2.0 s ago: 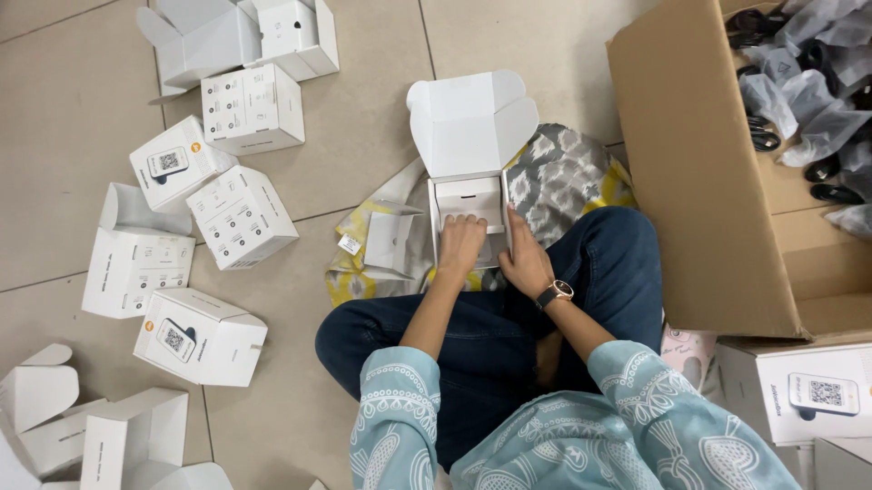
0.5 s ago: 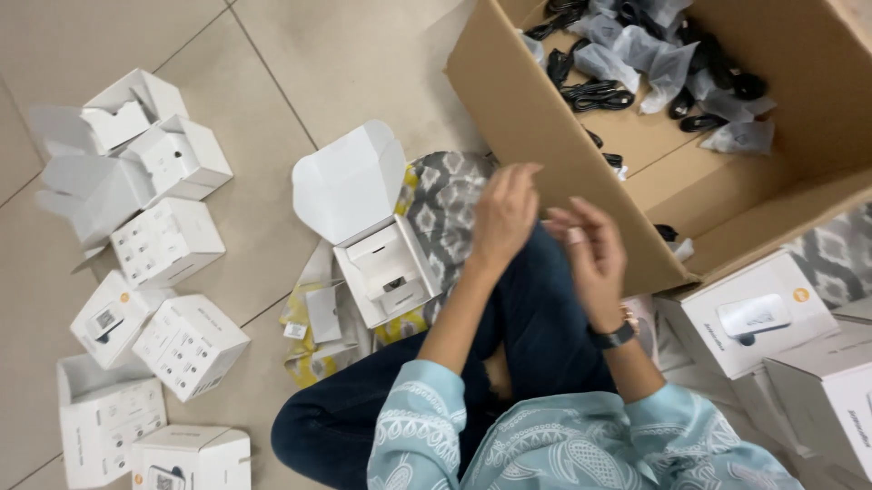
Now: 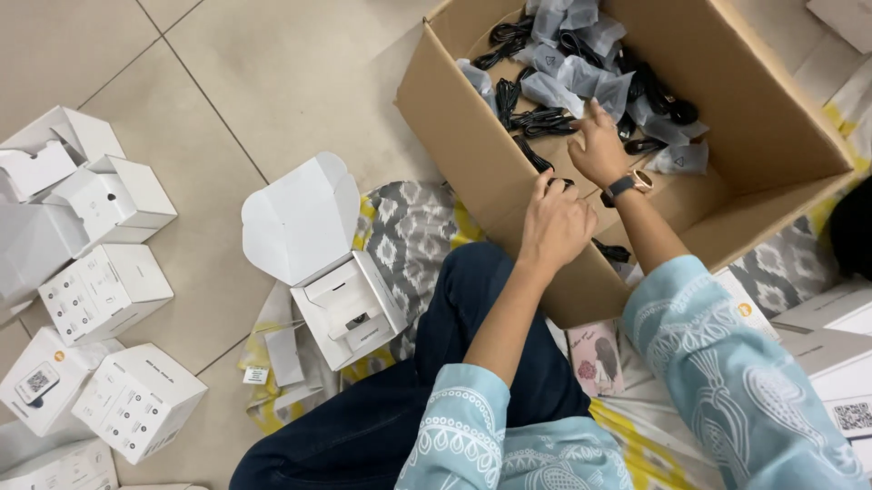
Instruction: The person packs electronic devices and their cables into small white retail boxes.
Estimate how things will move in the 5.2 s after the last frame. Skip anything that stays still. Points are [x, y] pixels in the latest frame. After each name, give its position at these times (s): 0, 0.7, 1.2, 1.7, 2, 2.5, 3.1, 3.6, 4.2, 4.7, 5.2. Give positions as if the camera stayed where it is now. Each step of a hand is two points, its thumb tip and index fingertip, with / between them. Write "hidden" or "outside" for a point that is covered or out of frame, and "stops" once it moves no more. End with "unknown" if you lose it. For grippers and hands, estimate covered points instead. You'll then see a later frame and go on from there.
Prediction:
adapter in translucent plastic bag: [552, 93] [605, 188] [591, 208] [590, 206] [594, 204] [435, 285] [331, 379] [369, 343] [365, 363] [320, 359] [368, 315]
coiled black cable: hidden hidden hidden [544, 149] [565, 147] [630, 159] [386, 306] [384, 292] stops
left hand: [590, 205]/[578, 213] [611, 228]/[574, 162] [584, 209]/[576, 201] [583, 204]/[576, 200] [587, 202]/[583, 191] [418, 267]/[434, 272] [303, 376]/[327, 366] [337, 398]/[290, 386] [374, 387]/[335, 359] [340, 360]/[312, 350] [359, 316]/[355, 301]
right hand: [575, 137]/[577, 119] [608, 140]/[608, 171] [585, 138]/[584, 131] [550, 164]/[560, 146] [570, 157]/[578, 142] [596, 212]/[587, 199] [362, 359]/[346, 334] [377, 369]/[378, 359] [381, 390]/[391, 366] [380, 352]/[374, 318] [391, 347]/[383, 323]

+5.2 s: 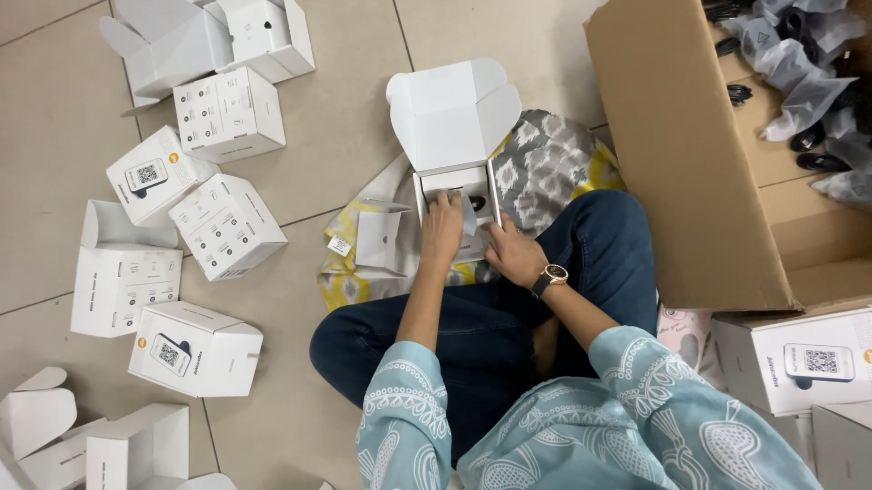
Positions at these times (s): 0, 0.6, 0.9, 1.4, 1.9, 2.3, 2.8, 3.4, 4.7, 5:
white folded cardboard insert: [379, 240] [379, 240] [379, 240] [379, 240] [380, 239] [420, 186] [465, 206] [454, 207] stops
left hand: [455, 212]/[455, 197] [450, 216]/[455, 190] [455, 214]/[449, 192] [450, 225]/[448, 207] [407, 223]/[383, 215] [402, 217]/[399, 197] [458, 189]/[461, 187] [446, 174]/[448, 180] [424, 250]/[415, 190] [417, 236]/[415, 192]
right hand: [486, 248]/[483, 224] [489, 249]/[485, 230] [490, 247]/[487, 233] [487, 245]/[486, 226] [488, 247]/[486, 223] [488, 244]/[487, 220] [486, 244]/[492, 239] [483, 247]/[491, 243] [483, 246]/[472, 182] [482, 242]/[463, 181]

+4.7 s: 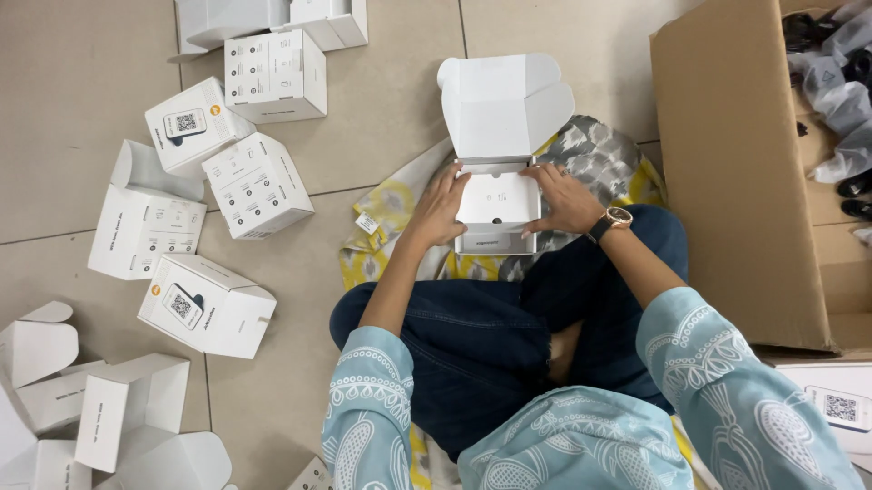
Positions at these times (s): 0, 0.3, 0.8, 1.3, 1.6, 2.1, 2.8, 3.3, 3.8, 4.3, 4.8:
left hand: [464, 233]/[466, 171] [457, 218]/[465, 174] [476, 207]/[466, 161] [490, 143]/[447, 116] [488, 200]/[464, 180] [490, 211]/[473, 197] [486, 221]/[476, 212] [491, 222]/[479, 211] [511, 281]/[484, 243] [492, 211]/[454, 179] [502, 233]/[490, 223]
right hand: [525, 237]/[525, 171] [524, 233]/[516, 170] [509, 224]/[536, 153] [512, 211]/[543, 157] [505, 209]/[526, 171] [540, 193]/[542, 185] [530, 204]/[527, 194] [527, 218]/[527, 209] [520, 291]/[529, 252] [512, 205]/[532, 168] [511, 206]/[528, 188]

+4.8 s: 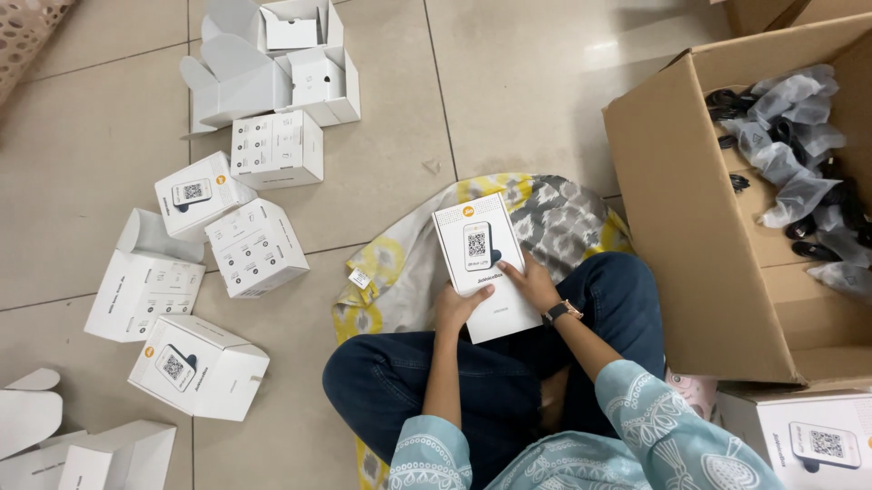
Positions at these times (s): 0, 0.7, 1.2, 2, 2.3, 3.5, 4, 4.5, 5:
white retail box with hinged lid: [484, 261] [479, 261] [481, 250] [477, 243] [487, 231] [871, 463] outside hidden hidden
left hand: [491, 289]/[480, 281] [493, 304]/[476, 287] [490, 293]/[443, 272] [463, 267]/[468, 275] [471, 270]/[453, 263] [825, 434]/[804, 398] [783, 432]/[762, 397] [503, 277]/[493, 262] [334, 254]/[280, 252]
right hand: [498, 264]/[513, 248] [503, 273]/[515, 265] [503, 280]/[517, 261] [508, 268]/[516, 269] [523, 265]/[521, 263] [866, 488]/outside [831, 463]/outside [514, 280]/[521, 253] [442, 316]/[428, 262]

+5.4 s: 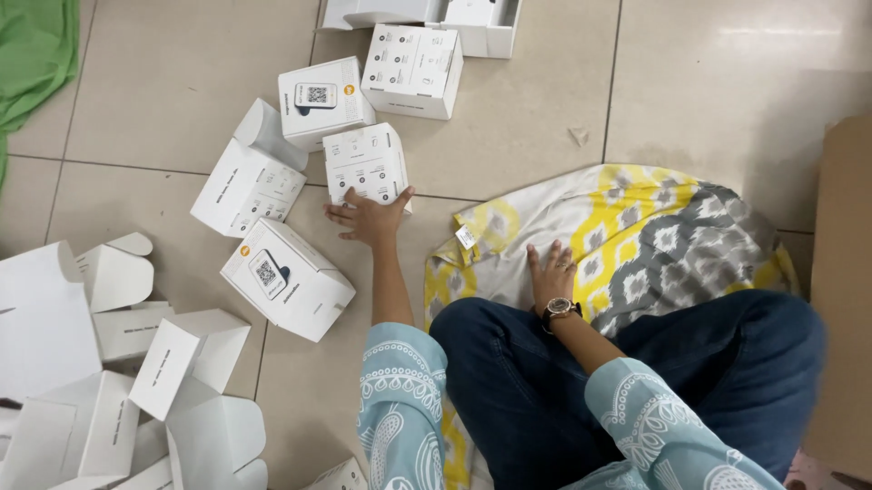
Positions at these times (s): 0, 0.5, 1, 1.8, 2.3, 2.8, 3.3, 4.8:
white retail box with hinged lid: [365, 166] [403, 161] [651, 246] [621, 264] [622, 271] [622, 255] [629, 255] [605, 251]
left hand: [413, 192]/[349, 192] [416, 197]/[364, 195] [642, 326]/[586, 257] [598, 316]/[632, 278] [604, 338]/[640, 293] [642, 318]/[638, 309] [655, 322]/[651, 309] [641, 265]/[638, 227]
right hand: [538, 296]/[530, 244] [525, 314]/[524, 252] [675, 284]/[696, 225] [645, 296]/[668, 260] [648, 290]/[671, 256] [654, 294]/[666, 252] [615, 326]/[630, 294] [591, 305]/[598, 286]

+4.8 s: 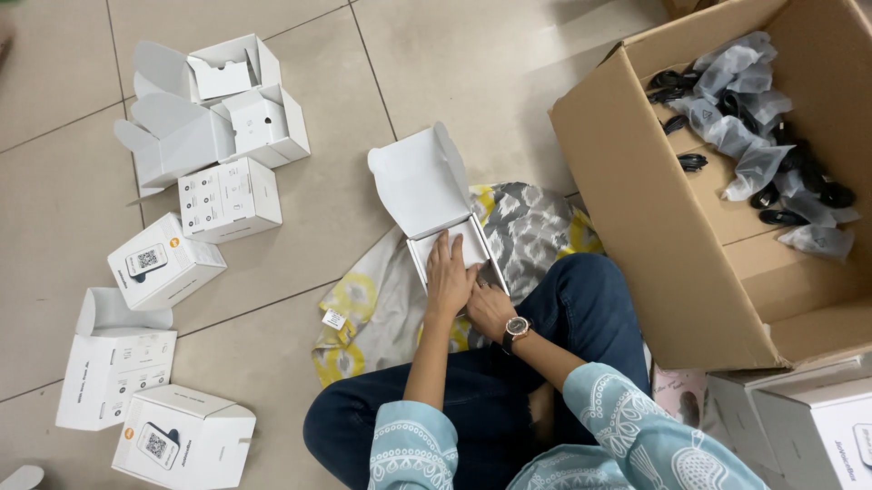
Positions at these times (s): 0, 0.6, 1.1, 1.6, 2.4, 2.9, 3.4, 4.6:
white folded cardboard insert: [458, 249] [460, 249] [466, 266] [473, 274] [473, 280] [474, 278] [476, 275] [469, 287]
left hand: [478, 261]/[461, 233] [479, 272]/[443, 228] [464, 273]/[453, 254] [471, 284]/[468, 280] [466, 274]/[461, 270] [470, 276]/[466, 259] [461, 267]/[463, 267] [465, 291]/[453, 274]
right hand: [471, 310]/[470, 292] [469, 313]/[465, 284] [475, 312]/[467, 288] [470, 312]/[480, 310] [470, 319]/[470, 294] [470, 319]/[473, 302] [472, 314]/[476, 304] [480, 337]/[472, 310]

